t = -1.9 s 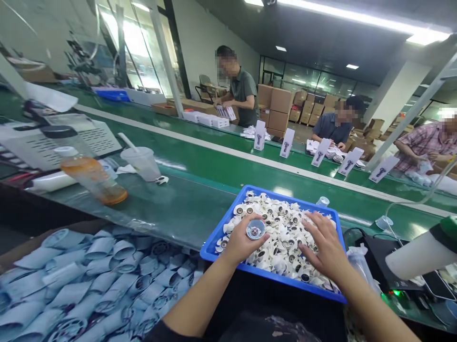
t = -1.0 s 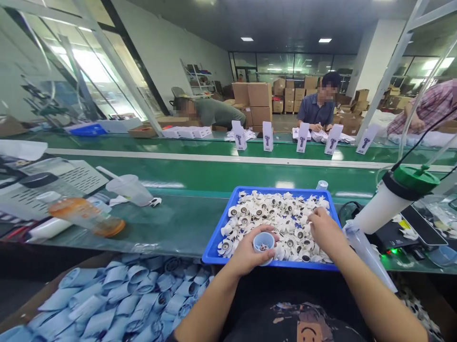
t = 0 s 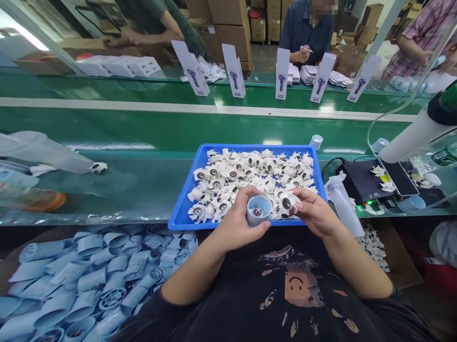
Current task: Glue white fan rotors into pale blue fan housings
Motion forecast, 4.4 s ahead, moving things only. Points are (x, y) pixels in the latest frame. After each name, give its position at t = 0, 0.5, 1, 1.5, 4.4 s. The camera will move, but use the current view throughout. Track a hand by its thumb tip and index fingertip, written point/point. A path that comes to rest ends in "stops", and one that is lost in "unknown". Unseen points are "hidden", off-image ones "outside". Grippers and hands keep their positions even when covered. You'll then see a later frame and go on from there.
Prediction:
pale blue fan housing: (258, 209) (265, 215) (267, 211) (272, 211) (309, 150)
white fan rotor: (288, 202) (272, 211) (274, 208) (279, 202) hidden
white glue dispenser with green cap: (421, 128) (421, 128) (421, 128) (421, 128) (404, 191)
left hand: (268, 222)/(261, 196) (273, 219)/(277, 195) (271, 217)/(276, 191) (277, 212)/(285, 194) unknown
right hand: (292, 200)/(285, 199) (278, 212)/(270, 205) (281, 211)/(274, 203) (274, 210)/(271, 206) (411, 196)/(375, 167)

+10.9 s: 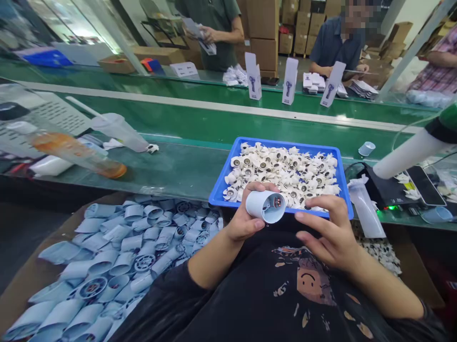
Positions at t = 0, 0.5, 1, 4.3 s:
pale blue fan housing: (266, 206) (276, 212) (279, 214) hidden
left hand: (263, 227)/(262, 193) (280, 232)/(276, 199) (283, 231)/(278, 200) (204, 249)/(199, 247)
right hand: (300, 232)/(294, 221) (291, 214)/(287, 210) (286, 215)/(284, 218) unknown

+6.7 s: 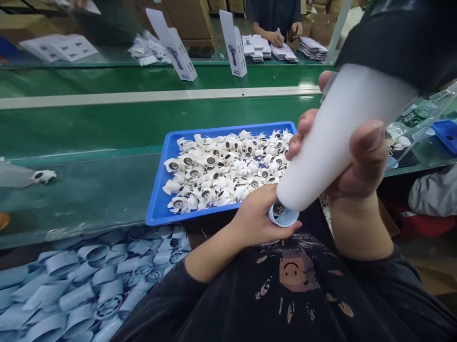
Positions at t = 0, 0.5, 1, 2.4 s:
pale blue fan housing: (283, 212) (288, 209) (225, 195) (253, 208)
left hand: (300, 219)/(292, 203) (298, 220)/(293, 189) (229, 192)/(212, 178) (246, 207)/(242, 192)

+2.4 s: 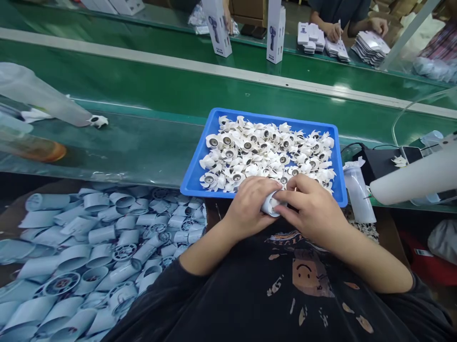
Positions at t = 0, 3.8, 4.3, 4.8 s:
pale blue fan housing: (271, 203) (312, 114) stops
pale blue fan housing: hidden hidden (152, 246) (262, 205)
left hand: (279, 206)/(282, 190) (153, 231)/(138, 229) (162, 238)/(152, 239) (273, 216)/(267, 191)

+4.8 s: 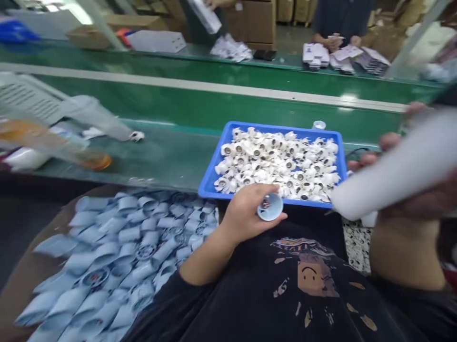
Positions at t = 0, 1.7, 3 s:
pale blue fan housing: (269, 205) (256, 172) (280, 196)
left hand: (280, 216)/(273, 192) (269, 176)/(260, 160) (287, 202)/(293, 179)

